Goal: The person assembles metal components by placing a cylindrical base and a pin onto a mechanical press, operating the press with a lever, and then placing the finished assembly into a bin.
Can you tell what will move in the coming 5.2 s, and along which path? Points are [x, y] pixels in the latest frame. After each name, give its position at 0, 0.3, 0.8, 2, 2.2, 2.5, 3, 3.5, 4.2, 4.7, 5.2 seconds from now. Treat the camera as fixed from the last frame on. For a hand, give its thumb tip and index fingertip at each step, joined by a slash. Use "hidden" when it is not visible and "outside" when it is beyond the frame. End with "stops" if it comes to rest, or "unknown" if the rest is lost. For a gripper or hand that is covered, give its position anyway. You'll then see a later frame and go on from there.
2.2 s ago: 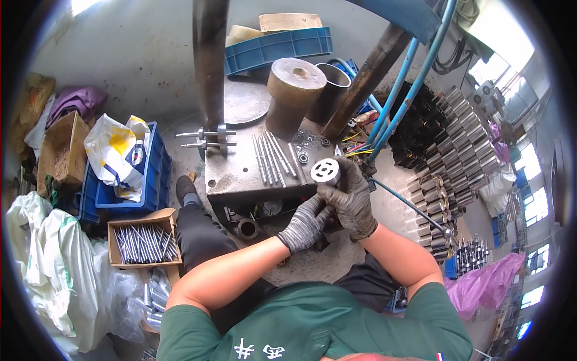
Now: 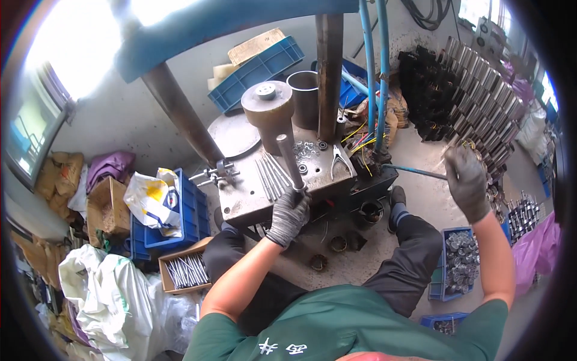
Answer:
steel shaft with bearing: hidden [249, 111] [245, 82] [251, 72] [251, 70] [251, 69] [252, 70] [254, 71] [254, 72] [253, 74] [254, 80]
steel pressing sleeve tube: [289, 160] [199, 95] [207, 56] [237, 40] [240, 39] [240, 39] [243, 42] [246, 45] [241, 43] [239, 48] [240, 51]
blue press lever with ball knob: [422, 172] [408, 145] [406, 144] [408, 195] [408, 198] [408, 196] [411, 193] [410, 197] [415, 172] [410, 199] [408, 201]
left hand: [307, 199]/[305, 189] [251, 105]/[238, 91] [242, 73]/[235, 67] [257, 76]/[257, 78] [258, 75]/[259, 77] [258, 75]/[259, 77] [258, 76]/[257, 77] [261, 75]/[261, 76] [259, 73]/[261, 74] [257, 76]/[258, 77] [252, 71]/[254, 75]
right hand: [448, 166]/[447, 159] [421, 97]/[425, 96] [417, 95]/[420, 96] [425, 237]/[429, 235] [425, 238]/[430, 238] [425, 236]/[431, 235] [430, 229]/[435, 228] [429, 235]/[432, 233] [443, 162]/[444, 158] [424, 239]/[429, 237] [423, 241]/[428, 240]

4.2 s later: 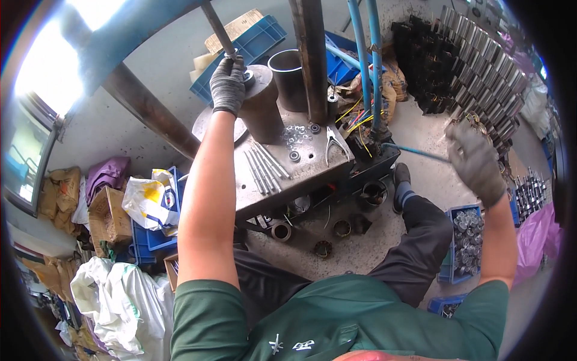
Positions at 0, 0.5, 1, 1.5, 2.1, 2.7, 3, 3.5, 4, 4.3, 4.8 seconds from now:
round slotted metal rotor: [248, 78] [248, 78] [248, 78] [248, 78] [248, 78] [246, 78] [274, 134] [314, 214] [314, 227] [290, 217] [217, 187]
steel shaft with bearing: [234, 57] [235, 59] [236, 65] [238, 68] [239, 72] [238, 68] [264, 119] [308, 205] [309, 215] [284, 219] [208, 190]
steel pressing sleeve tube: [218, 29] [217, 35] [219, 37] [221, 42] [222, 42] [220, 40] [253, 68] [289, 165] stops
blue press lever with ball knob: [422, 153] [417, 181] [415, 183] [416, 175] [417, 174] [416, 115] [418, 120] [428, 168] stops
left hand: [240, 57]/[243, 58] [239, 61]/[241, 62] [232, 57]/[236, 60] [234, 60]/[236, 62] [234, 60]/[237, 60] [236, 60]/[238, 54] [260, 81]/[255, 68] [298, 183]/[312, 190] [304, 194]/[315, 204] [282, 210]/[283, 206] [200, 192]/[205, 192]
right hand: [453, 144]/[454, 140] [433, 229]/[438, 227] [431, 231]/[437, 229] [440, 218]/[439, 209] [443, 216]/[440, 208] [418, 49]/[421, 43] [424, 56]/[425, 51] [411, 239]/[410, 225] [344, 234]/[342, 227] stops

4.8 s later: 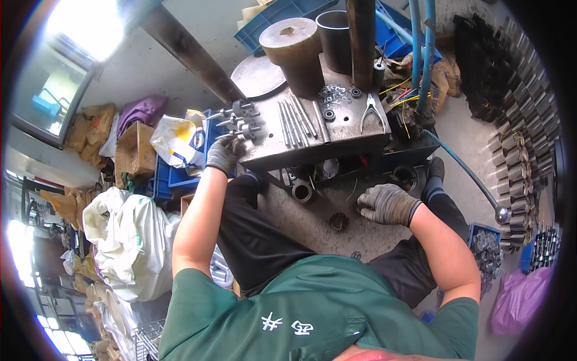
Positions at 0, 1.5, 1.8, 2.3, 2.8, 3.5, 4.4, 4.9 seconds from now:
steel shaft pin: hidden [275, 121] [288, 125] [335, 142] [359, 157] [361, 166] [330, 186] [325, 188]
small ball bearing: [355, 92] [358, 96] [359, 99] [367, 87] [363, 126] [367, 141] hidden hidden
left hand: [230, 135]/[235, 135] [278, 131]/[285, 125] [296, 135]/[302, 128] [337, 160]/[346, 154] [355, 182]/[363, 174] [358, 183]/[364, 173] [327, 206]/[335, 199] [316, 206]/[320, 202]
right hand: [363, 213]/[364, 203] [362, 109]/[358, 92] [360, 112]/[360, 101] [371, 87]/[371, 82] [374, 132]/[363, 121] [370, 136]/[360, 136] [487, 248]/[490, 244] [466, 291]/[470, 288]

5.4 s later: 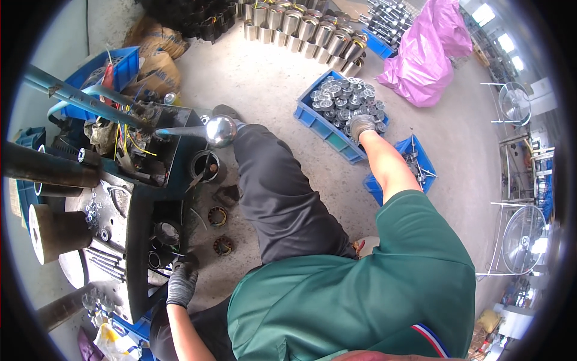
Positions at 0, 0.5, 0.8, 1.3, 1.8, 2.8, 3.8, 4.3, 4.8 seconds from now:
steel pressing sleeve tube: [107, 245] [107, 245] [107, 245] [107, 245] [109, 243] [112, 239] [116, 231] [95, 250] hidden
blue press lever with ball knob: [189, 132] [189, 132] [189, 132] [189, 132] [189, 132] [189, 132] [189, 132] [170, 135] [121, 101]
steel shaft pin: [180, 255] hidden hidden hidden [170, 266] [162, 238] [155, 237] [83, 246] [29, 249]
small ball bearing: hidden hidden hidden hidden hidden [158, 238] [137, 233] [74, 252] hidden
round slotted metal rotor: hidden hidden hidden [358, 125] [336, 140] [37, 237] [35, 226] stops
left hand: [194, 272]/[191, 266] [198, 274]/[191, 269] [200, 275]/[194, 269] [199, 278]/[193, 271] [206, 267]/[197, 257] [180, 241]/[177, 235] [149, 234]/[151, 229] [116, 264]/[103, 256] unknown
right hand: [355, 128]/[356, 127] [355, 131]/[358, 128] [354, 132]/[359, 127] [350, 128]/[356, 123] [348, 138]/[322, 130] [46, 249]/[29, 218] [76, 229]/[61, 219] [186, 143]/[164, 126] [50, 59]/[50, 50]

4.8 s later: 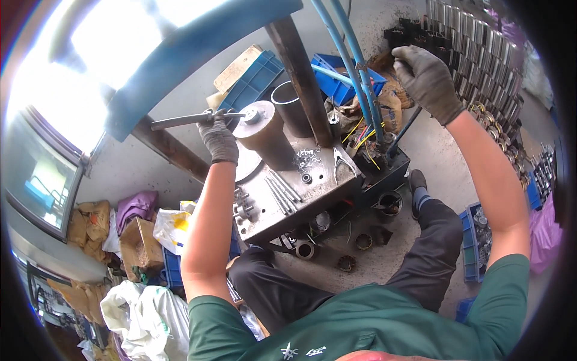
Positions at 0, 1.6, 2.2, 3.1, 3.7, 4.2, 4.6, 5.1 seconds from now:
steel pressing sleeve tube: [180, 121] [217, 68] [216, 70] [221, 73] [223, 73] [224, 71] [225, 77] [232, 81]
blue press lever with ball knob: [408, 125] [424, 177] [421, 185] [423, 182] [416, 134] [425, 185] stops
steel shaft pin: [227, 116] [240, 96] [237, 98] [239, 99] [242, 98] [245, 103] [245, 107] [248, 109]
small ball bearing: [210, 117] [236, 91] [234, 95] [237, 95] hidden hidden hidden hidden
left hand: [219, 111]/[210, 110] [242, 97]/[245, 97] [243, 97]/[246, 98] [246, 97]/[248, 99] [241, 92]/[240, 93] [232, 94]/[240, 95] [229, 96]/[240, 95] [234, 99]/[244, 97]
right hand: [399, 60]/[397, 52] [442, 217]/[446, 209] [438, 229]/[445, 227] [445, 225]/[444, 216] [419, 74]/[416, 63] [442, 237]/[443, 229] [442, 222]/[443, 216] [440, 231]/[446, 226]

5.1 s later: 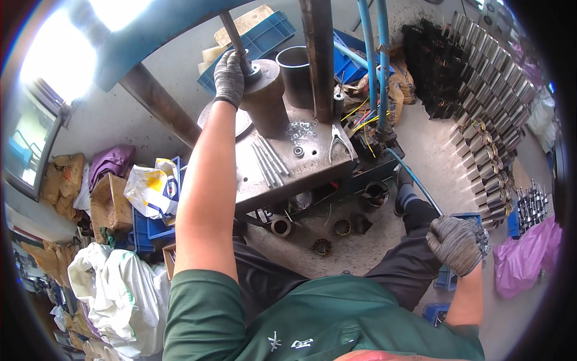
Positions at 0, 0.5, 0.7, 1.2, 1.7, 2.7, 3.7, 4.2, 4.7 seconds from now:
steel pressing sleeve tube: [234, 35] [235, 36] [233, 37] [233, 33] [234, 30] [287, 158] stops
blue press lever with ball knob: [417, 180] [419, 176] [419, 178] [425, 156] [417, 120] [431, 168] stops
steel shaft pin: [247, 67] [247, 67] [246, 69] [245, 64] [243, 63] [309, 200] [202, 175] [208, 170] [208, 170]
small ball bearing: hidden hidden hidden hidden hidden [302, 189] [195, 178] [199, 175] [199, 175]
round slotted metal rotor: [252, 72] [252, 72] [252, 72] [252, 72] [249, 73] [313, 205] [210, 168] stops
left hand: [234, 53]/[245, 53] [236, 54]/[246, 54] [235, 55]/[244, 55] [242, 53]/[246, 50] [246, 54]/[245, 48] [298, 177]/[311, 185] [193, 175]/[197, 173] [161, 227]/[164, 225] [203, 310]/[205, 314]
right hand: [431, 235]/[438, 232] [440, 224]/[438, 215] [441, 223]/[438, 213] [459, 147]/[458, 137] [426, 58]/[428, 53] [345, 213]/[343, 205] [342, 229]/[339, 222] [348, 234]/[345, 224] [355, 230]/[347, 222]

